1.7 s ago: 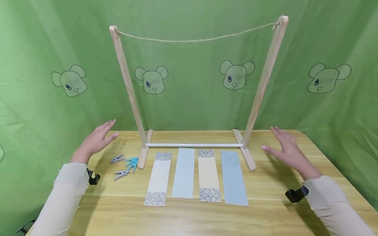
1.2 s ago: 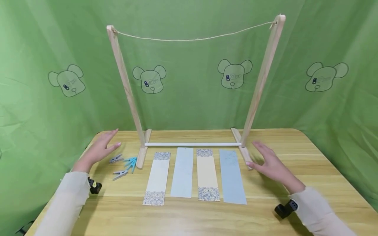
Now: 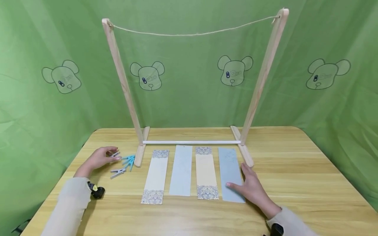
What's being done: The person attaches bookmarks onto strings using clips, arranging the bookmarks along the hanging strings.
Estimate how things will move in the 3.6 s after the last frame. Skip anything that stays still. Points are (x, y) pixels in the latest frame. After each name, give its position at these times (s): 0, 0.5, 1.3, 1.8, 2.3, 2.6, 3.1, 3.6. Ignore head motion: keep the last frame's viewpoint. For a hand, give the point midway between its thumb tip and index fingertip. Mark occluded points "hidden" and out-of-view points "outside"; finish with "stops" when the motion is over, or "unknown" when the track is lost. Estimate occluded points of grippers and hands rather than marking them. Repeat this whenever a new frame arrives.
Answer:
light blue bookmark: (231, 175) (229, 174) (230, 166) (230, 155) (228, 138) (229, 123) (228, 101) (229, 85)
grey clothespin: (116, 155) (115, 155) (116, 154) (114, 153) (108, 137) (116, 130) (145, 107) (169, 79)
left hand: (130, 152) (129, 153) (131, 154) (129, 154) (123, 133) (131, 126) (156, 101) (180, 72)
right hand: (243, 172) (241, 174) (247, 166) (248, 157) (247, 143) (249, 130) (246, 111) (247, 97)

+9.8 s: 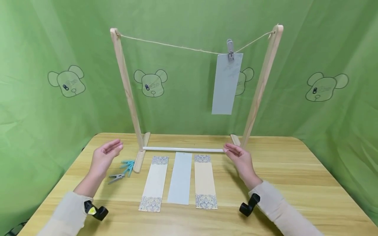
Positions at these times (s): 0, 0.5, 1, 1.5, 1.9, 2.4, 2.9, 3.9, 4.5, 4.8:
left hand: (132, 142) (125, 150) (124, 156) (125, 163) (126, 168) (125, 174) stops
right hand: (234, 146) (227, 158) (222, 164) (221, 168) (220, 171) (216, 174) stops

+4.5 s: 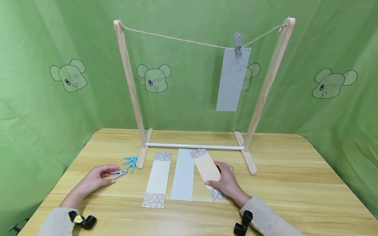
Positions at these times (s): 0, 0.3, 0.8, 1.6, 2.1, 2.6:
beige bookmark with patterned ends: (209, 174) (209, 174) (215, 175) (210, 153) (205, 134) (207, 122)
grey clothespin: (120, 173) (120, 173) (119, 169) (137, 149) (151, 134) (161, 112)
left hand: (129, 172) (128, 173) (126, 168) (143, 148) (155, 134) (167, 109)
right hand: (219, 171) (220, 168) (230, 166) (228, 151) (223, 134) (225, 124)

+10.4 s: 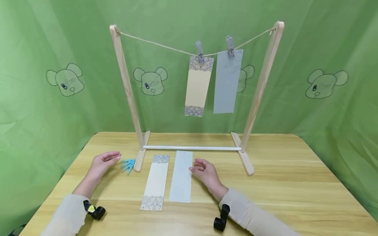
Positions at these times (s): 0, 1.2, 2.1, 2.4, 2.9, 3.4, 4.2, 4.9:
light blue bookmark: (182, 176) (182, 176) (187, 174) (186, 174) (185, 174) (186, 172) (190, 172) (190, 172)
left hand: (130, 153) (133, 159) stops
right hand: (201, 163) (197, 170) (201, 173) (199, 175) (199, 176) (200, 172) (205, 176) (206, 177)

